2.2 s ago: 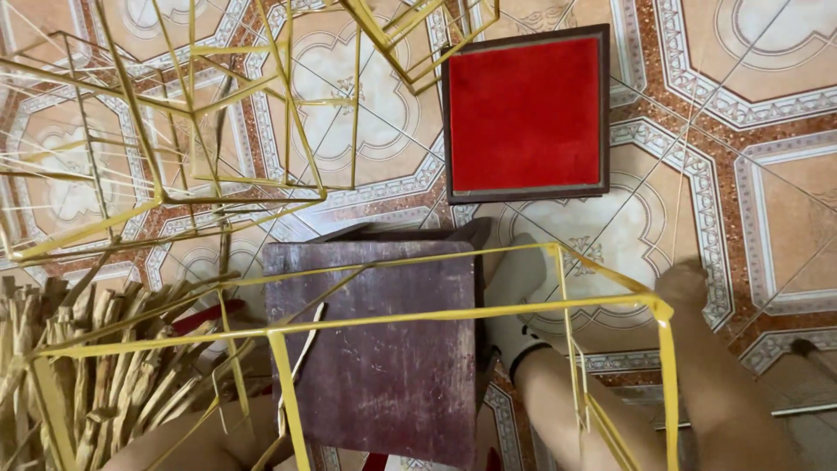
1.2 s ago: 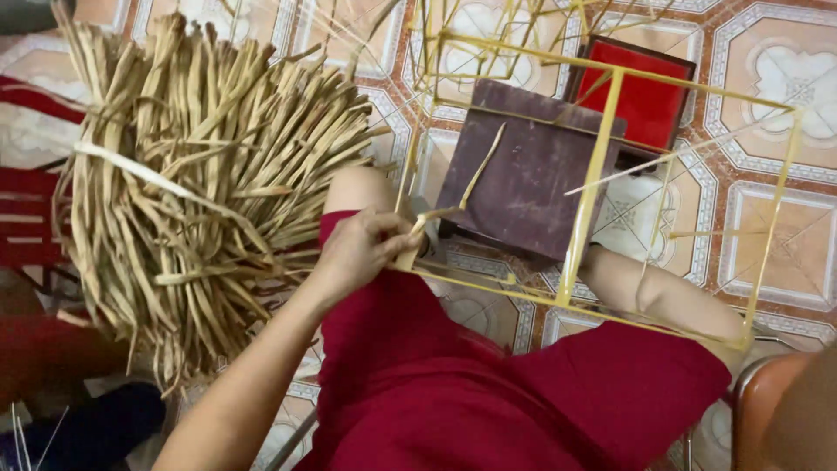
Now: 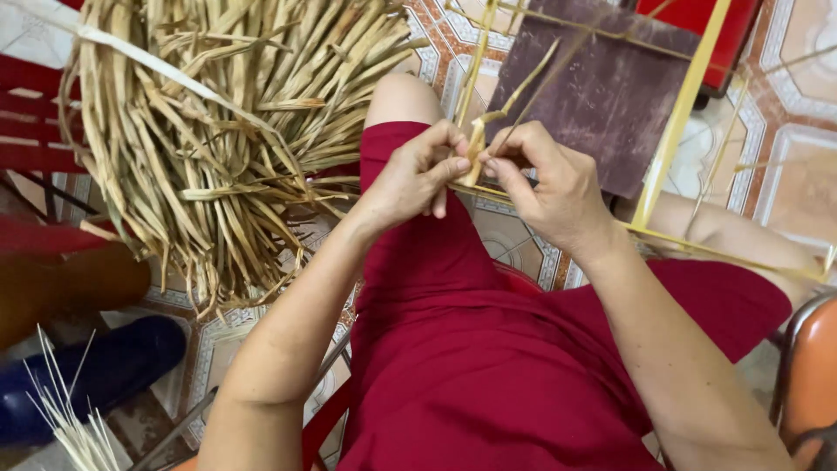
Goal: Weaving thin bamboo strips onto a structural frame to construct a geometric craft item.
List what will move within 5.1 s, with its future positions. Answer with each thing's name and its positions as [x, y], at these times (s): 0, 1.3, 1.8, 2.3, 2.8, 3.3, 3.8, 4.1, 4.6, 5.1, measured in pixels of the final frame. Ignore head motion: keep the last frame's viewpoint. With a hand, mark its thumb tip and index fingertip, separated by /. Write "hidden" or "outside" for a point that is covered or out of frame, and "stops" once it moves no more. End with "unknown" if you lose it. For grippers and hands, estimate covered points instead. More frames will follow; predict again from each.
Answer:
yellow rectangular wire frame: [654, 118] [676, 116] [663, 119] [675, 118] [667, 122] [673, 118] [677, 117] [669, 112] [656, 121] [643, 134]
thin bamboo strip: [549, 81] [533, 116] [485, 152] [489, 150] [486, 153] [481, 153] [481, 151] [480, 149] [466, 156] [450, 145]
flat dried plant fiber strand: [504, 111] [514, 120] [535, 98] [535, 125] [531, 125] [502, 233] [561, 185] [580, 92] [555, 93] [547, 106]
left hand: [467, 162]/[464, 159] [464, 154]/[465, 153] [468, 156]/[463, 148] [467, 162]/[486, 121] [467, 168]/[485, 173] [478, 177]/[473, 185] [489, 185]/[478, 177] [485, 172]/[473, 177] [485, 166]/[479, 147] [485, 167]/[481, 137]
right hand: [495, 157]/[499, 147] [578, 39]/[578, 31] [492, 134]/[495, 129] [493, 231]/[508, 183] [463, 179]/[476, 155] [513, 244]/[499, 258] [594, 134]/[536, 134] [523, 227]/[506, 231] [471, 188]/[469, 171] [468, 181]/[471, 166]

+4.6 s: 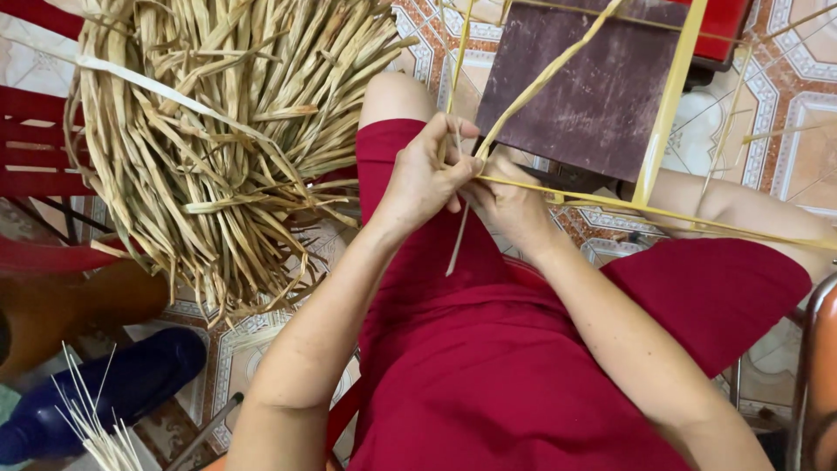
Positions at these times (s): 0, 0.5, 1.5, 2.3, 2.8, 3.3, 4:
yellow rectangular wire frame: [647, 98] [635, 112] [653, 116] [654, 110] [652, 98] [682, 95] [698, 98]
thin bamboo strip: [459, 150] [442, 140] [425, 96] [459, 180] [459, 167] [469, 147] [484, 155]
flat dried plant fiber strand: [543, 79] [536, 93] [548, 91] [559, 100] [554, 114] [546, 164] [605, 236]
right hand: [467, 182]/[463, 165] [464, 175]/[465, 160] [458, 173]/[457, 163] [443, 237]/[441, 250] [497, 203]/[495, 185] [495, 199]/[484, 200] [595, 196]/[553, 207]

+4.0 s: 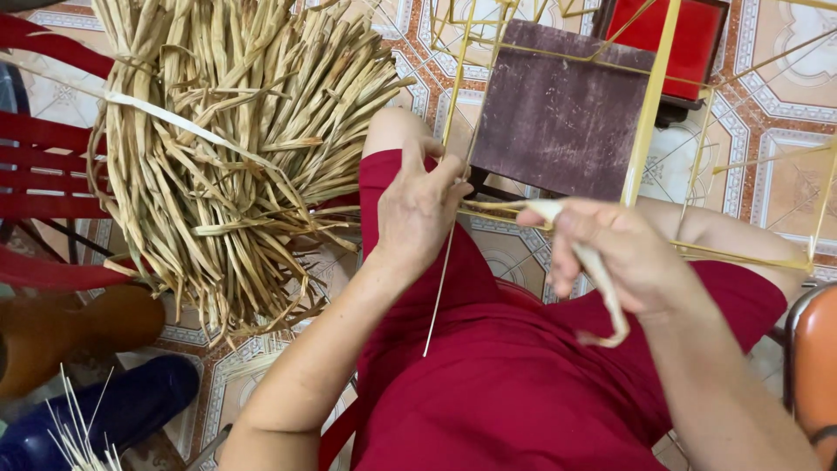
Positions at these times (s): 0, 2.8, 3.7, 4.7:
yellow rectangular wire frame: [641, 120] [636, 118] [592, 136] [586, 131]
thin bamboo strip: [464, 177] [456, 175] [447, 205] [444, 202]
thin bamboo strip: hidden [679, 93] [489, 192] [474, 203]
flat dried plant fiber strand: [575, 242] [514, 35] [470, 129] [469, 124]
left hand: [467, 188]/[458, 176] [472, 178]/[475, 181] [464, 163]/[467, 157] [464, 150]/[461, 153]
right hand: [563, 206]/[528, 219] outside [505, 69]/[503, 84] [491, 77]/[488, 87]

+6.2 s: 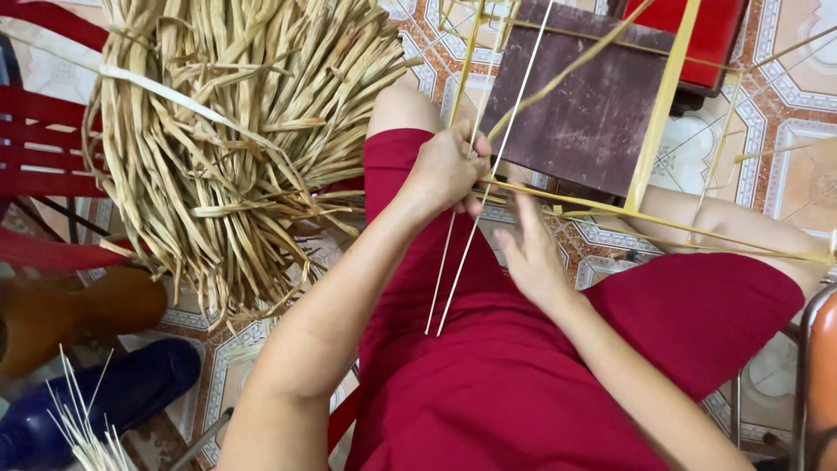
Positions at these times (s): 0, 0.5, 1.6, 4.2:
yellow rectangular wire frame: [654, 105] [659, 106] [675, 113] [661, 101]
thin bamboo strip: [467, 164] [461, 165] [465, 173] [467, 132]
thin bamboo strip: [497, 164] [496, 160] [503, 158] [493, 131]
flat dried plant fiber strand: [562, 76] [527, 136] [558, 153] [581, 43]
left hand: [483, 158]/[481, 151] [491, 167]/[493, 175] [505, 176]/[497, 191] [510, 164]/[507, 169]
right hand: [500, 223]/[515, 181] [508, 183]/[502, 186] [520, 209]/[527, 182] outside

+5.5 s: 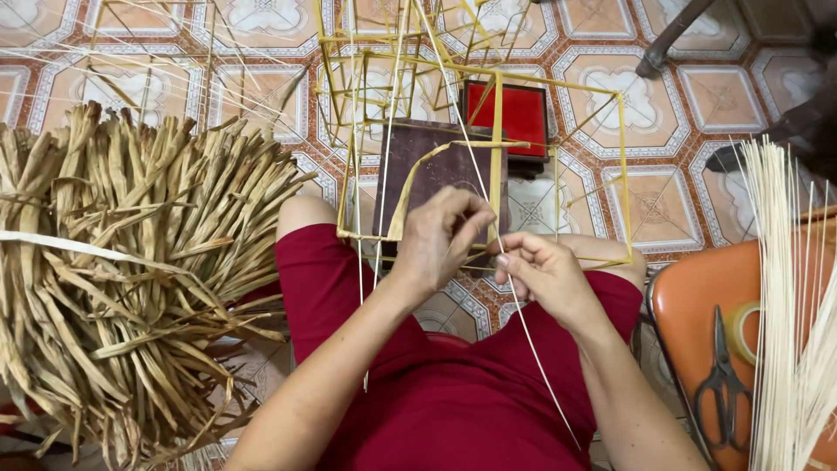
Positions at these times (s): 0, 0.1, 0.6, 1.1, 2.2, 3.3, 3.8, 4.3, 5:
yellow rectangular wire frame: [487, 160] [487, 160] [518, 176] [513, 181] [513, 181] [506, 179] [497, 165] [483, 155] [467, 179]
thin bamboo strip: [357, 203] [357, 203] [395, 210] [415, 214] [415, 214] [380, 242] [377, 224] [366, 223] [352, 254]
thin bamboo strip: [385, 190] [385, 190] [405, 197] [400, 217] [400, 217] [400, 217] [400, 217] [388, 216] [372, 250]
thin bamboo strip: [498, 235] [500, 238] [717, 362] outside outside hidden hidden hidden [407, 237]
flat dried plant fiber strand: [432, 153] [432, 153] [432, 153] [432, 153] [432, 153] [432, 153] [432, 153] [440, 162] [398, 174]
left hand: [485, 212]/[479, 216] [484, 211]/[470, 205] [417, 204]/[407, 241] [260, 221]/[207, 176] [373, 218]/[370, 200] [391, 223]/[389, 205] [303, 151]/[315, 147] [395, 215]/[383, 197] [387, 216]/[389, 222]
right hand: [504, 257]/[493, 249] [504, 258]/[493, 250] [729, 303]/[719, 295] [828, 458]/[826, 461] [833, 409]/[832, 417] unknown

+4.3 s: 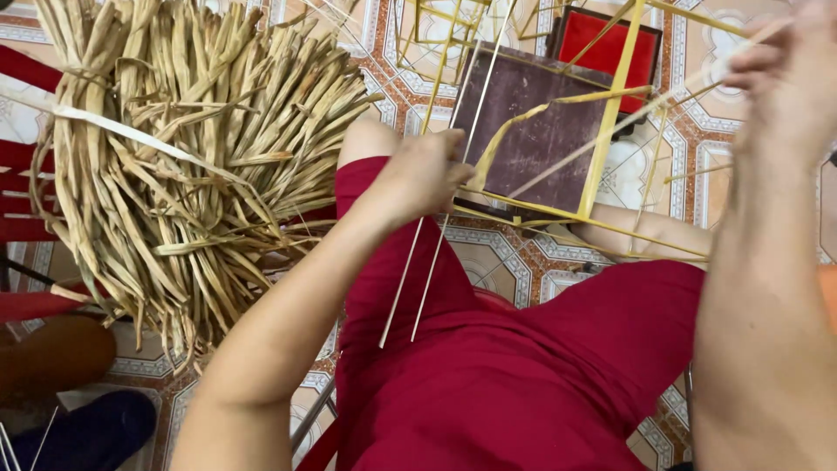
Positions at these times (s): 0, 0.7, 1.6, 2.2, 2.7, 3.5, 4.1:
yellow rectangular wire frame: [602, 118] [565, 143] [566, 132] [603, 130] [602, 126] [610, 124] [611, 124]
thin bamboo strip: [435, 170] [410, 199] [415, 192] [424, 177] [435, 164] [450, 175] [440, 193]
thin bamboo strip: [462, 167] [432, 200] [440, 183] [446, 175] [458, 166] [462, 163] [418, 188]
thin bamboo strip: hidden [472, 192] [467, 185] [479, 173] [476, 170] [482, 167] [475, 173]
flat dried plant fiber strand: [530, 114] [475, 118] [508, 63] [475, 193] [527, 241] [504, 220] [561, 141]
left hand: [471, 168]/[461, 143] [458, 165]/[458, 173] [457, 168]/[460, 171] [467, 174]/[474, 182] [476, 184]/[476, 172] [475, 163]/[476, 170] [493, 194]/[490, 184]

